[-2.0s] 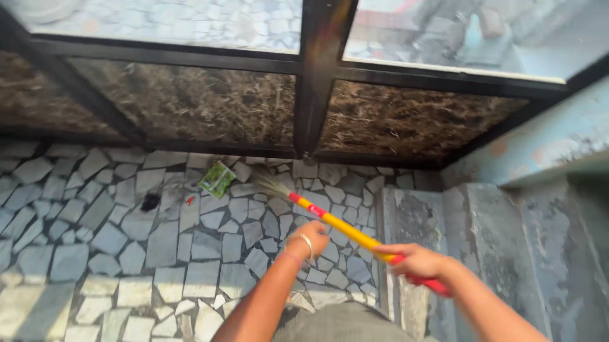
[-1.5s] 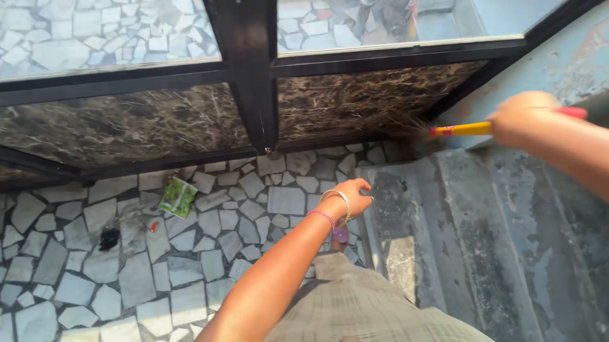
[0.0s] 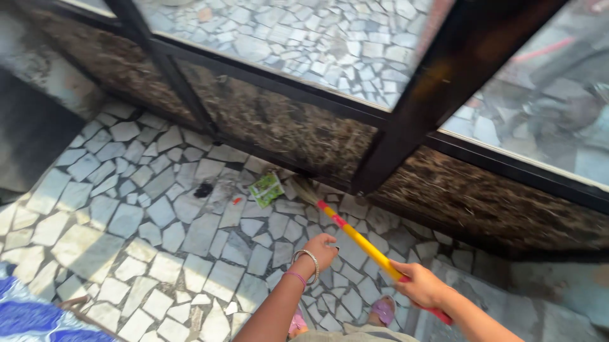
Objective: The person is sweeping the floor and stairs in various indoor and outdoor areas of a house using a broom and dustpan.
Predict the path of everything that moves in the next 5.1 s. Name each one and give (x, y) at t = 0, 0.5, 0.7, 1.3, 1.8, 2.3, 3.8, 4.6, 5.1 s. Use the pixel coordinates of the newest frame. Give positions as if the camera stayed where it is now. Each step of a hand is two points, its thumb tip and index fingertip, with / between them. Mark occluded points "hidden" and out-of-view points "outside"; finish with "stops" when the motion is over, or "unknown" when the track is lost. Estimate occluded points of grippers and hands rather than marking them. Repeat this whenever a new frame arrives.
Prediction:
grass broom with yellow and red handle: (350, 231) (249, 229) (208, 263) (194, 211) (257, 207) (269, 325) (312, 302) (309, 333) (259, 240)
left hand: (337, 250)/(334, 241) (269, 237)/(267, 233) (265, 243)/(260, 238) (274, 224)/(256, 217) (299, 256)/(292, 244) (344, 316)/(329, 298) (403, 293)/(390, 271) (380, 302)/(363, 275) (311, 271)/(303, 258)
right hand: (399, 289)/(391, 262) (339, 279)/(322, 274) (290, 251)/(284, 258) (243, 220)/(233, 220) (291, 247)/(281, 237) (328, 299)/(325, 294) (376, 276)/(366, 271) (391, 280)/(373, 292) (322, 226)/(309, 230)

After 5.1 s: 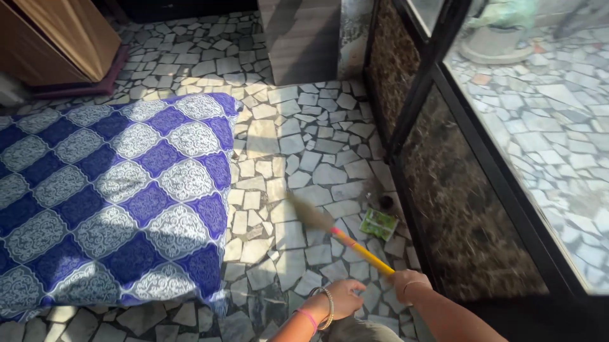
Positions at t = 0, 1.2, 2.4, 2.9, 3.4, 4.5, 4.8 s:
grass broom with yellow and red handle: (350, 243) (312, 120) (330, 73) (307, 59) (326, 91) (366, 32) (416, 26)
dark-framed glass door with marble panel: (514, 171) (514, 171) (514, 171) (514, 171) (514, 171) (514, 171) (554, 171)
left hand: (360, 303)/(364, 290) (281, 141)/(287, 139) (300, 69)/(307, 72) (287, 53)/(293, 58) (291, 63)/(304, 69) (386, 62)/(407, 62) (453, 51)/(483, 42)
right hand: (400, 294)/(386, 284) (325, 150)/(321, 148) (331, 103)/(330, 100) (302, 81)/(305, 80) (301, 107)/(311, 109) (369, 40)/(367, 38) (440, 22)/(434, 21)

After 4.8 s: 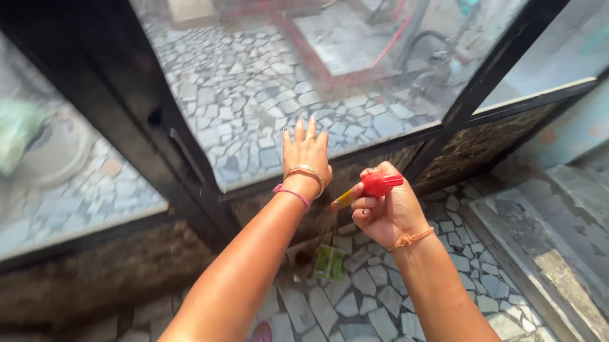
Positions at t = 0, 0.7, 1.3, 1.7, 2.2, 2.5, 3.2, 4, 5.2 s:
grass broom with yellow and red handle: (344, 199) (329, 95) (343, 66) (326, 56) (330, 35) (339, 30) (357, 22) (320, 25) (252, 226)
dark-framed glass door with marble panel: (328, 123) (295, 108) (327, 68) (351, 41) (369, 30) (376, 27) (385, 7) (327, 21) (327, 21)
left hand: (325, 166)/(323, 138) (300, 90)/(322, 68) (298, 36)/(324, 18) (322, 19)/(345, 8) (341, 14)/(360, 9) (346, 14)/(364, 11) (355, 15)/(368, 10) (318, 44)/(332, 23) (250, 154)/(247, 166)
right hand: (373, 168)/(368, 174) (332, 100)/(329, 108) (352, 51)/(344, 58) (345, 23)/(338, 30) (352, 11)/(343, 18) (360, 13)/(350, 20) (368, 16)/(357, 21) (321, 22)/(325, 29) (240, 192)/(239, 200)

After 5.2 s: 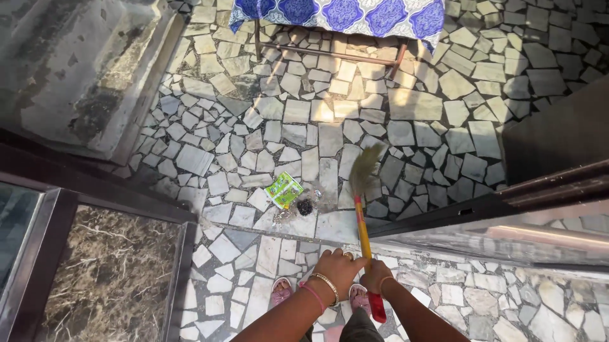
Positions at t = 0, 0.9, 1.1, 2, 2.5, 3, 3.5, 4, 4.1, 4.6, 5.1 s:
grass broom with yellow and red handle: (362, 223) (352, 245) (373, 232) (351, 273) (344, 313) (385, 272) (362, 325) (362, 231) (373, 222) (306, 218) outside
left hand: (349, 284)/(361, 264) (401, 331)/(406, 293) outside/(402, 317) outside outside/(385, 340) outside/(414, 331) outside outside outside outside/(355, 334) outside
right hand: (362, 274)/(364, 268) (440, 296)/(409, 268) (413, 297)/(402, 266) (429, 318)/(400, 289) (447, 310)/(403, 297) (408, 341)/(403, 310) outside/(416, 337) (415, 296)/(404, 270) (396, 278)/(392, 260) (353, 260)/(340, 236) outside/(330, 331)

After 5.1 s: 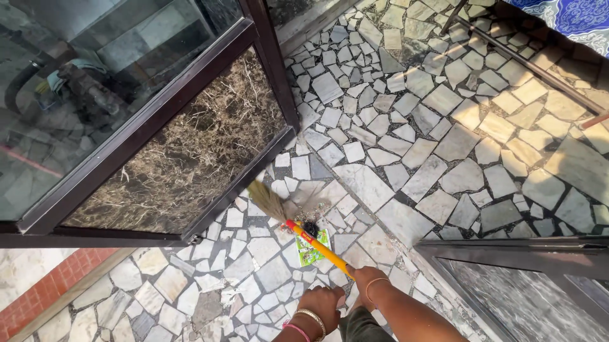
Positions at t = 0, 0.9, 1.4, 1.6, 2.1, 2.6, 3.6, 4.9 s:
grass broom with yellow and red handle: (312, 241) (374, 309) (335, 328) outside outside outside outside outside
left hand: (336, 314)/(339, 298) outside outside outside outside outside outside outside
right hand: (365, 299)/(350, 265) outside outside outside outside outside outside outside

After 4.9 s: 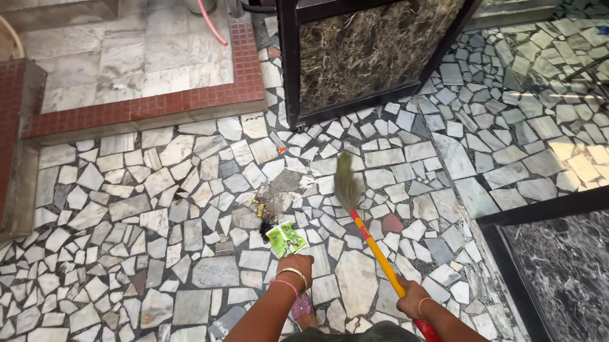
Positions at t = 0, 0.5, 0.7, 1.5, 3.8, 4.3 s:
grass broom with yellow and red handle: (367, 236) (327, 168) (321, 180) (308, 202) outside outside
green plastic wrapper: (285, 239) (285, 239) (285, 239) (282, 240) outside outside
left hand: (305, 276)/(309, 269) (276, 274)/(273, 264) (283, 269)/(278, 262) (295, 234)/(292, 233) outside outside
right hand: (403, 303)/(397, 273) (379, 222)/(368, 199) (388, 213)/(369, 196) (339, 252)/(340, 247) outside outside

